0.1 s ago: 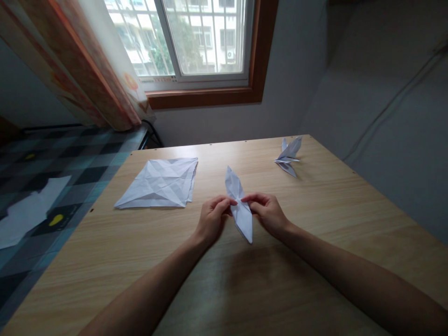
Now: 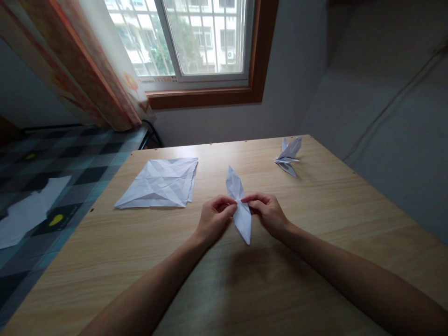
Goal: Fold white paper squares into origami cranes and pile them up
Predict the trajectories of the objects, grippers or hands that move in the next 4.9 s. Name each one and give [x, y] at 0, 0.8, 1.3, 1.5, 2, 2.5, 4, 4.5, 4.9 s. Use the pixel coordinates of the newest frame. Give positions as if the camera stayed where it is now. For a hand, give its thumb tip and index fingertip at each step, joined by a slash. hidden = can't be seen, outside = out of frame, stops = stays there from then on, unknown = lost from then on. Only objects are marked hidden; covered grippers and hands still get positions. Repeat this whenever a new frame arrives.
white origami crane: [239, 204] [232, 195] [242, 192] [237, 200] [242, 194] [237, 195] [238, 218] stops
left hand: [235, 206]/[235, 207] [233, 202]/[230, 200] [236, 214]/[237, 212] [239, 207]/[233, 198] [240, 205]/[231, 200] [248, 214]/[240, 205] [243, 206]/[242, 210] [244, 207]/[242, 214] [244, 209]/[239, 211]
right hand: [247, 203]/[243, 203] [250, 200]/[253, 197] [242, 205]/[245, 194] [239, 210]/[242, 208] [244, 202]/[247, 204] [233, 222]/[240, 207] [249, 207]/[250, 193] [246, 208]/[249, 206] [245, 207]/[250, 209]

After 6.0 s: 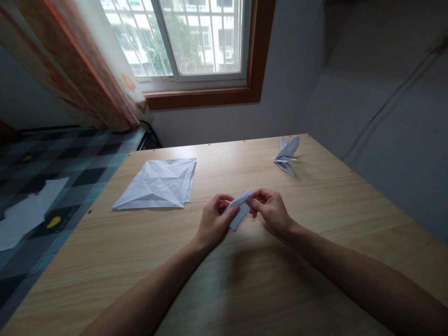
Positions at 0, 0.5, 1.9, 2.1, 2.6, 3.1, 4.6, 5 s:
white origami crane: [239, 210] [241, 199] [240, 188] [240, 187] [240, 186] [261, 169] [280, 162] [280, 162]
left hand: [241, 207]/[234, 204] [238, 208]/[230, 208] [216, 191]/[213, 198] [215, 190]/[211, 196] [215, 189]/[210, 195] [212, 188]/[210, 199] [189, 191]/[173, 177] [185, 209]/[169, 186]
right hand: [244, 200]/[247, 203] [247, 201]/[253, 205] [266, 178]/[271, 184] [266, 179]/[271, 183] [267, 178]/[272, 181] [278, 168]/[282, 172] [293, 177]/[304, 167] [291, 178]/[301, 168]

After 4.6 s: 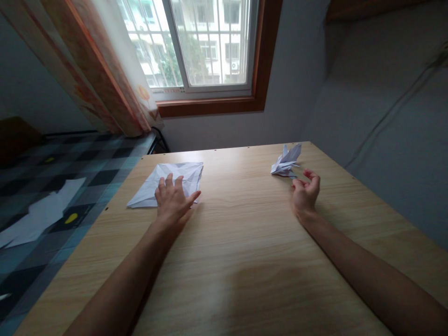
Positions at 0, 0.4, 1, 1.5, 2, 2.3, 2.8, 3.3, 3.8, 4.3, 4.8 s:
creased white paper square: [169, 184] [170, 185] [170, 176] [194, 164] [253, 201] [252, 213] [251, 212] [252, 212] [254, 207] [252, 202] [250, 200]
creased white paper square: hidden hidden [197, 184] [197, 184] [197, 184] [184, 182] [179, 183] stops
left hand: [199, 191]/[185, 178] [194, 207]/[180, 187] [181, 201]/[186, 189] [189, 180]/[193, 174] [224, 194]/[220, 185] [213, 196]/[214, 190] [234, 215]/[235, 190] [237, 229]/[238, 199] [238, 254]/[248, 211] [225, 227]/[235, 223] [231, 231]/[229, 209]
right hand: [294, 180]/[304, 172] [292, 181]/[302, 173] [292, 181]/[300, 174] [291, 179]/[300, 173] [277, 183]/[286, 170] [272, 189]/[277, 171] [248, 234]/[242, 200] [259, 225]/[253, 195] [265, 207]/[257, 205] [284, 248]/[257, 205] [273, 208]/[261, 204]

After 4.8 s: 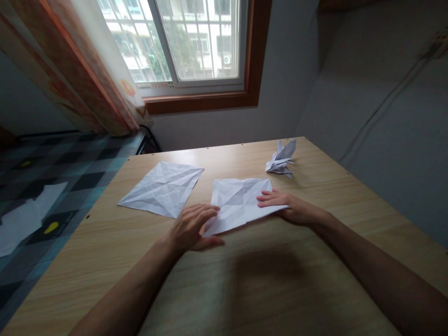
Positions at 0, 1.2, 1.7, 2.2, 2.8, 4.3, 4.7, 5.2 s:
creased white paper square: [242, 204] [241, 207] [241, 208] [238, 208] [235, 208] [223, 204] [224, 203] [223, 190]
left hand: [222, 240]/[220, 216] [231, 218]/[239, 210] [228, 219]/[226, 197] [233, 227]/[238, 214] [240, 230]/[235, 229] [243, 236]/[242, 207] [240, 233]/[240, 207] [222, 202]/[224, 209]
right hand: [268, 210]/[256, 207] [239, 222]/[233, 198] [260, 230]/[256, 195] [257, 230]/[257, 232] [257, 235]/[257, 238] [252, 217]/[249, 218] [265, 219]/[264, 224] [263, 212]/[261, 197]

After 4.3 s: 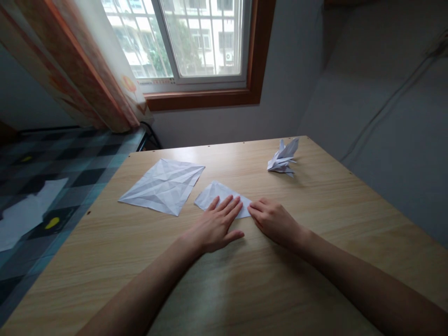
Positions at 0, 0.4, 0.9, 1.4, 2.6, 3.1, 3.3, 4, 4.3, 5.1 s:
creased white paper square: [224, 202] [225, 201] [225, 187] [238, 213] [236, 210] [239, 212] [238, 212] [236, 208] [234, 194] [245, 208]
left hand: [245, 234]/[243, 205] [241, 231]/[242, 205] [224, 200]/[226, 207] [232, 205]/[228, 193] [233, 222]/[242, 208] [241, 236]/[245, 209] [242, 237]/[244, 210] [240, 228]/[243, 215] [220, 194]/[218, 204] [226, 194]/[227, 207]
right hand: [254, 216]/[250, 216] [267, 217]/[266, 223] [265, 210]/[264, 195] [256, 221]/[241, 221] [255, 212]/[249, 207] [274, 222]/[269, 226] [273, 218]/[270, 222] [260, 213]/[254, 212] [257, 210]/[260, 183] [251, 205]/[259, 217]

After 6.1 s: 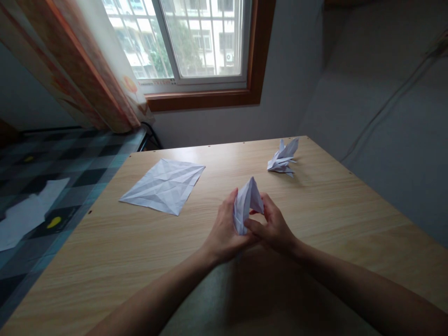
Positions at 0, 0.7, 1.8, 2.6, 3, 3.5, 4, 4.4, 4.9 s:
creased white paper square: [247, 204] [248, 215] [244, 220] [243, 205] [241, 206] [239, 206] [240, 204] [239, 208] [239, 208]
left hand: [257, 234]/[239, 189] [241, 216]/[235, 190] [237, 232]/[241, 217] [238, 223]/[238, 203] [240, 228]/[231, 198] [240, 229]/[238, 216] [234, 211]/[226, 222] [236, 236]/[232, 221] [233, 215]/[227, 221]
right hand: [247, 221]/[249, 203] [256, 206]/[250, 196] [243, 247]/[239, 201] [250, 230]/[239, 216] [263, 217]/[254, 215] [257, 219]/[254, 223] [251, 214]/[255, 218] [252, 222]/[257, 220] [254, 213]/[256, 218]

